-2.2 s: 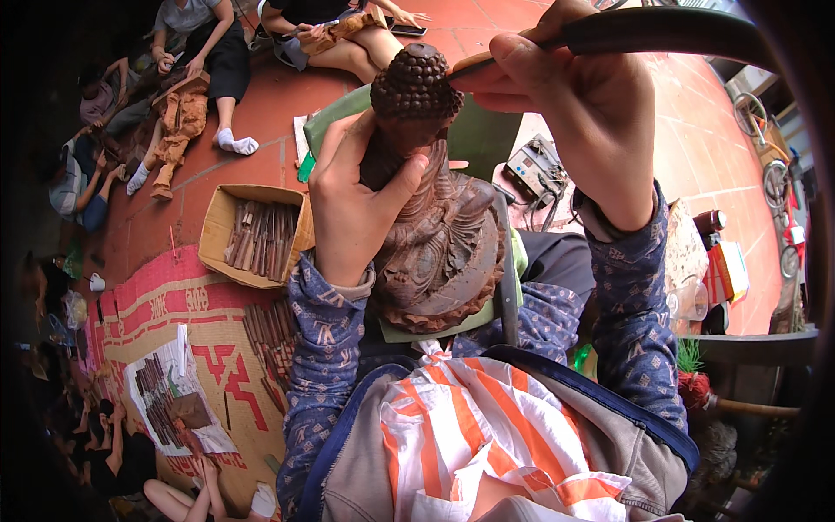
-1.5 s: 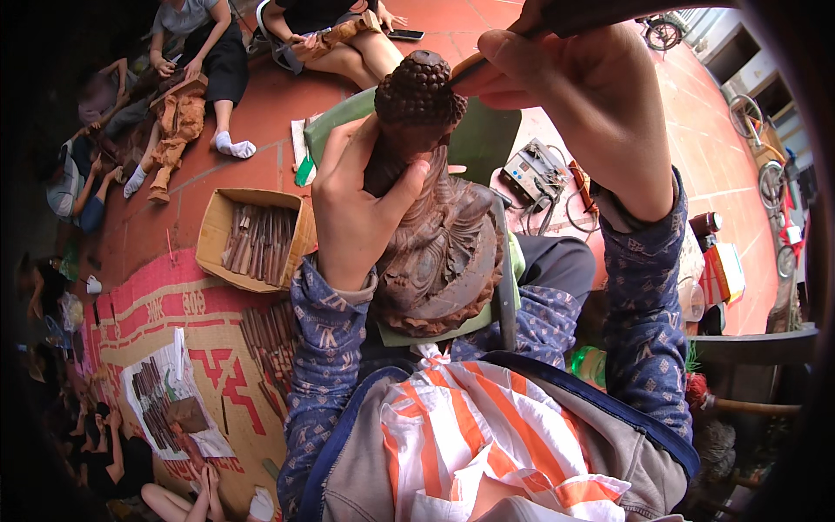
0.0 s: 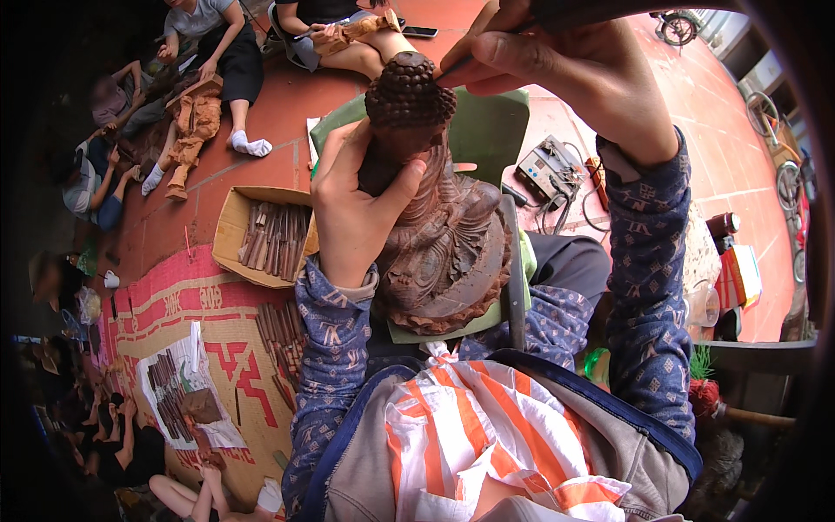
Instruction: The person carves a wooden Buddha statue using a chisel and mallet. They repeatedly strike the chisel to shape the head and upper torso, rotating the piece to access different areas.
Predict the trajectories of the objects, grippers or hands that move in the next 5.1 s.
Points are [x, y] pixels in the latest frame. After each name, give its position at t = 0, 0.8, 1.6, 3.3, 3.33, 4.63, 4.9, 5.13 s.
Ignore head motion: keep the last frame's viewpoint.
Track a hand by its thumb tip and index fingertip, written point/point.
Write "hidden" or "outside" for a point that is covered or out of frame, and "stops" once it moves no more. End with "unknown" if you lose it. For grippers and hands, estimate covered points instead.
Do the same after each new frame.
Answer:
dark wooden Buddha statue: [433, 211] [434, 215] [427, 199] [427, 207] [427, 207] [421, 197] stops
chisel with dark wooden handle: [541, 16] [487, 10] [585, 152] [578, 80] [577, 84] [565, 218] [538, 257] [530, 268]
left hand: [418, 162]/[387, 117] [418, 162]/[390, 118] [417, 214]/[401, 211] [421, 172]/[373, 126] [422, 172]/[374, 125] [450, 256]/[432, 221] [423, 253]/[401, 249] [384, 223]/[365, 226]
right hand: [484, 49]/[507, 44] [455, 60]/[495, 54] [510, 165]/[533, 159] [500, 81]/[523, 78] [498, 83]/[522, 77] [477, 229]/[499, 220] [470, 291]/[473, 264] [528, 318]/[507, 289]

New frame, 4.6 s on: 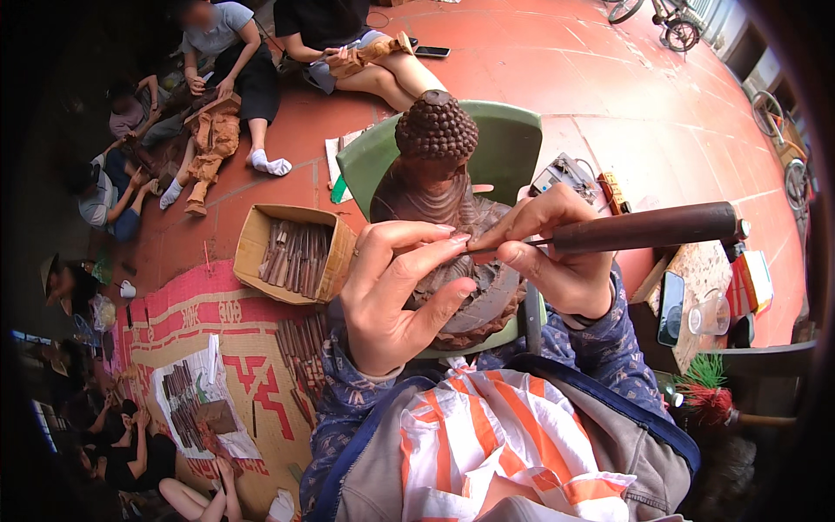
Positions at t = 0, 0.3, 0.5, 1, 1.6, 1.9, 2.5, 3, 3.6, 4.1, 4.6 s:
dark wooden Buddha statue: [444, 219] [444, 219] [444, 219] [456, 224] stops
chisel with dark wooden handle: [574, 238] [551, 273] [544, 284] [549, 203] [549, 202] [550, 206] [580, 192] [534, 249] [540, 237] [550, 215] [556, 182]
left hand: [472, 274]/[456, 243] [447, 272]/[427, 269] [412, 245]/[394, 248] [493, 174]/[420, 77] [493, 164]/[432, 100] [496, 161]/[433, 100] [494, 203]/[427, 98] [475, 196]/[427, 95] [485, 202]/[427, 93] [492, 208]/[428, 95] [490, 218]/[426, 95]
right hand: [496, 250]/[516, 240] [491, 305]/[493, 281] [543, 328]/[524, 303] [555, 203]/[521, 210] [559, 185]/[525, 208] [542, 189]/[505, 188] [623, 206]/[569, 196] [512, 279]/[508, 247] [510, 256]/[513, 241] [528, 250]/[524, 236] [566, 200]/[546, 208]

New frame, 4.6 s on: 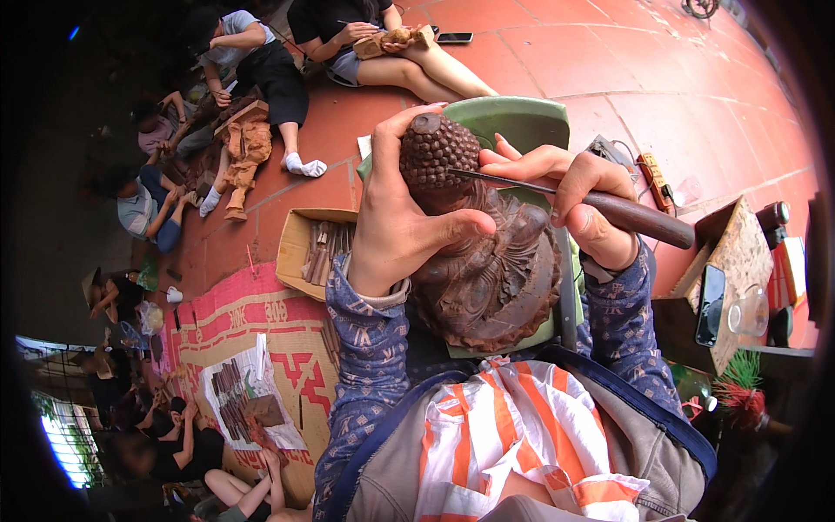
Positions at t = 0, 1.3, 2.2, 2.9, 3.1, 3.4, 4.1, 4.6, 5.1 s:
chisel with dark wooden handle: [571, 197] [568, 174] [564, 197] [565, 218] [561, 200] [549, 205] [554, 202] stops
left hand: [505, 235]/[429, 107] [508, 237]/[425, 107] [503, 235]/[424, 109] [500, 234]/[423, 111] [502, 235]/[424, 109] [502, 228]/[425, 109] [488, 182]/[426, 108] stops
right hand: [579, 221]/[563, 224] [579, 202]/[561, 200] [567, 233]/[556, 230] [546, 255]/[539, 240] [549, 233]/[538, 229] [541, 240]/[528, 233] [546, 226]/[530, 228] [558, 226]/[538, 226] [556, 218]/[538, 225]

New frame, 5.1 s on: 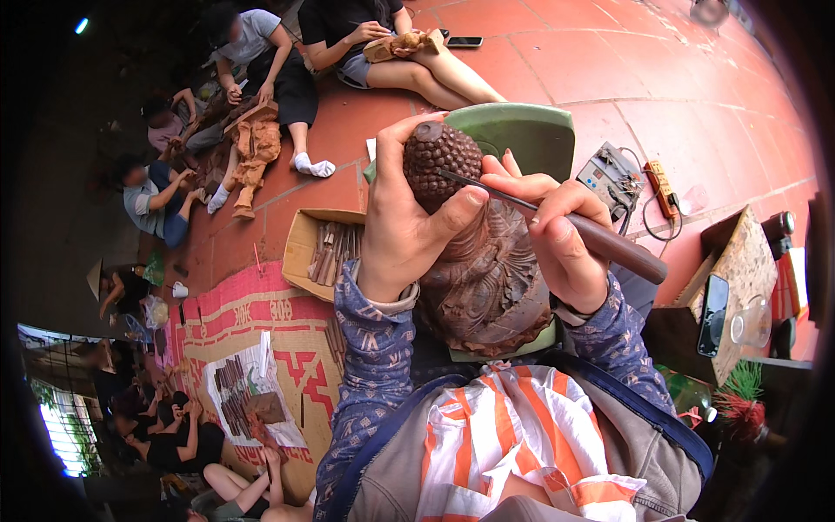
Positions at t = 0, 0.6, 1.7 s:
right hand: [556, 227]/[539, 234] [568, 225]/[551, 228] [542, 260]/[535, 249]

